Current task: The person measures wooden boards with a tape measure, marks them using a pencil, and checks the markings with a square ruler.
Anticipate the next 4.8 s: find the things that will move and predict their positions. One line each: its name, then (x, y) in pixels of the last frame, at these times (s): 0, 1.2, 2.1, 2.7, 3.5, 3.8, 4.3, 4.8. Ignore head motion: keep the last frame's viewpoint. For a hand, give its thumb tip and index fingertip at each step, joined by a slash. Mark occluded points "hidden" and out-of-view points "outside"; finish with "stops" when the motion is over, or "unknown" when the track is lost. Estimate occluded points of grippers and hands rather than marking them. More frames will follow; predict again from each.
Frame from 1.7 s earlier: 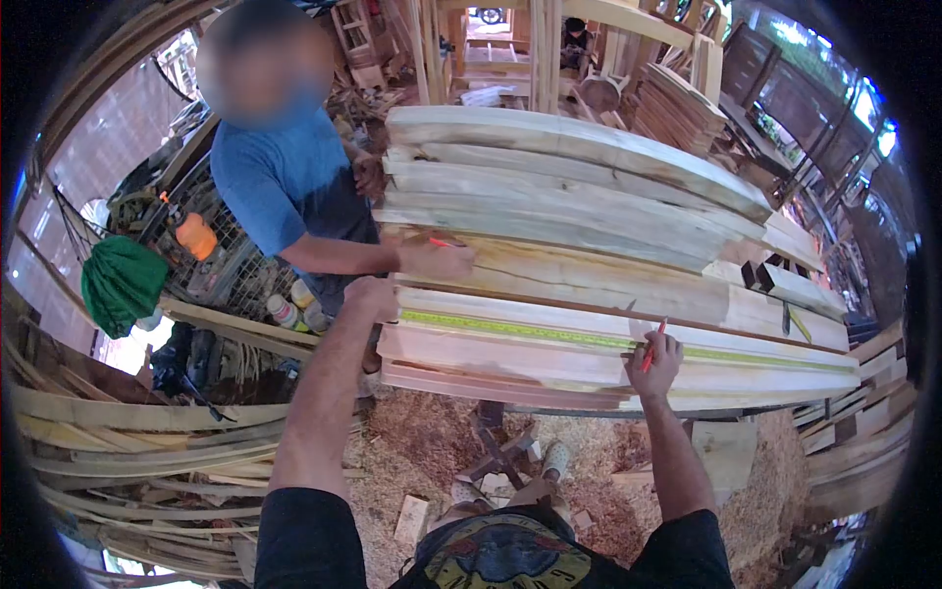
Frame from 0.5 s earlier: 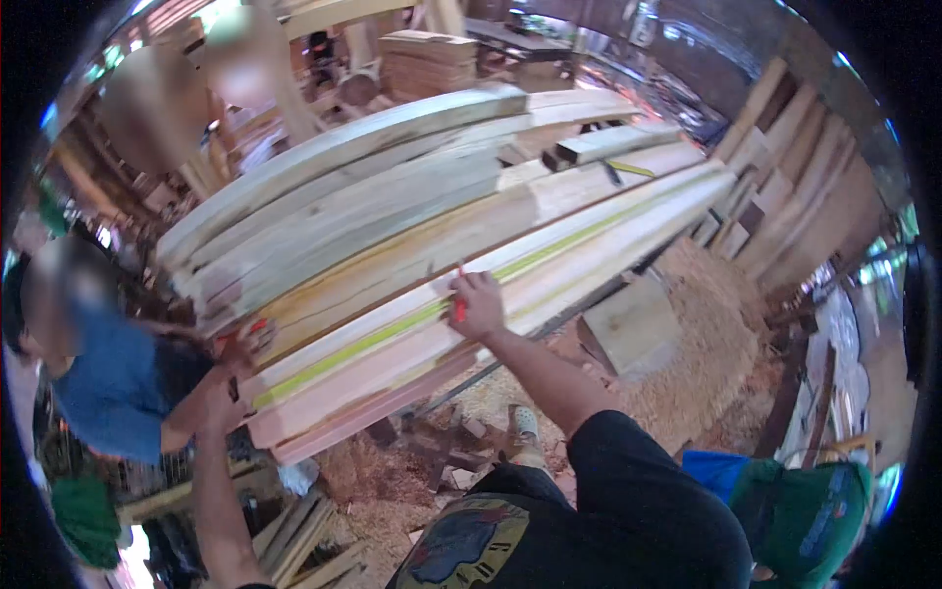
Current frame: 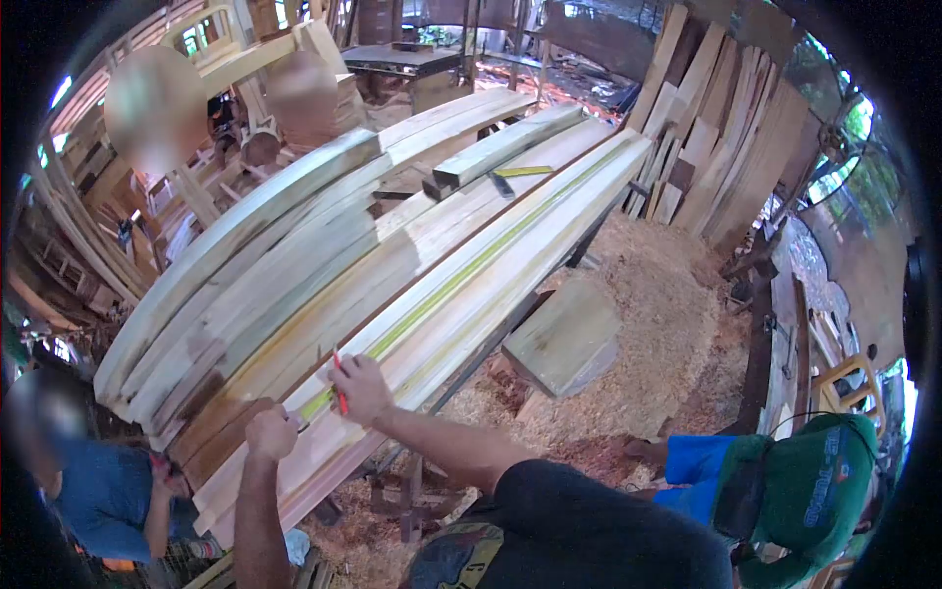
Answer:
yellow and black tape measure: (290, 421) (307, 417) (308, 413) (314, 414) (316, 413) (317, 413) (316, 413) (311, 400)
red pencil: (340, 384) (485, 264) stops
left hand: (297, 422)/(285, 420) (317, 411)/(294, 409) (313, 410)/(292, 409) (309, 417)/(292, 409) (306, 413)/(291, 408) (307, 413)/(293, 407) (306, 411)/(292, 408) (321, 401)/(306, 406)
right hand: (339, 399)/(334, 376) (484, 271)/(474, 255) stops

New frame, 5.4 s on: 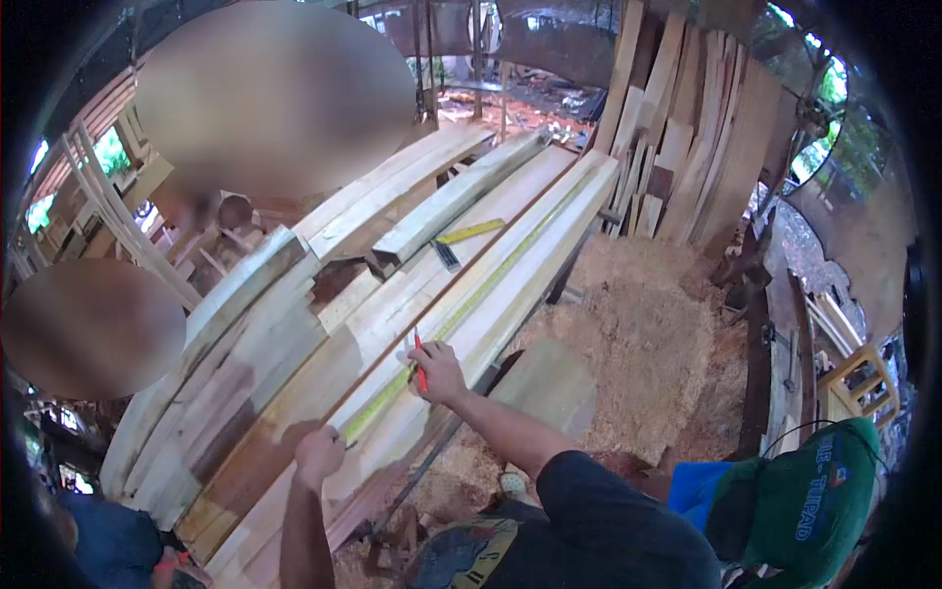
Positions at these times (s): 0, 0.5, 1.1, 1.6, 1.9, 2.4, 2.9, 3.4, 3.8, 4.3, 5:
yellow and black tape measure: (336, 440) (366, 447) (449, 499) (452, 497) (459, 487) (463, 493) (362, 472) (296, 369) (304, 367) (311, 379) (311, 379)
red pencil: (419, 364) (539, 355) (535, 330) (520, 372) (518, 369) (529, 363) (485, 423) (516, 436) (537, 453) (586, 443) (656, 415)
left hand: (341, 442)/(335, 441) (371, 437)/(368, 441) (452, 499)/(442, 498) (461, 492)/(455, 494) (464, 487)/(458, 484) (470, 489)/(462, 487) (375, 454)/(359, 451) (316, 363)/(303, 358) (334, 368)/(315, 353) (463, 357)/(449, 334) (468, 342)/(440, 325)
right hand: (418, 375)/(412, 355) (535, 345)/(527, 342) (524, 318)/(517, 325) (510, 379)/(512, 378) (502, 373)/(503, 372) (509, 371)/(514, 373) (476, 432)/(475, 431) (510, 444)/(515, 440) (530, 457)/(539, 457) (580, 449)/(586, 449) (653, 417)/(653, 423)

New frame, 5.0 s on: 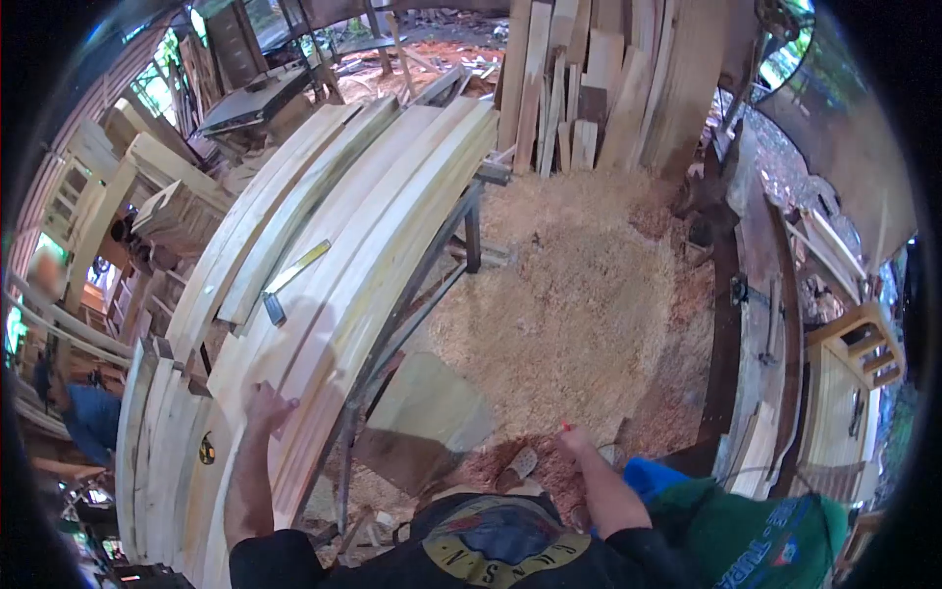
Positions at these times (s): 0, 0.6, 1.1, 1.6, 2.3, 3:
red pencil: (567, 428) (565, 358) (542, 221) (442, 131) (419, 139) (345, 98)
long narrow pale wooden board: (306, 346) (306, 346) (306, 346) (304, 370) (331, 372) (272, 302)
left hand: (294, 407)/(270, 393) (292, 413)/(268, 396) (291, 379)/(263, 382) (289, 375)/(269, 379) (283, 377)/(268, 380) (218, 337)/(206, 335)
right hand: (560, 433)/(564, 436) (558, 365)/(556, 366) (537, 226)/(532, 226) (441, 135)/(427, 130) (425, 144)/(413, 144) (348, 101)/(337, 100)

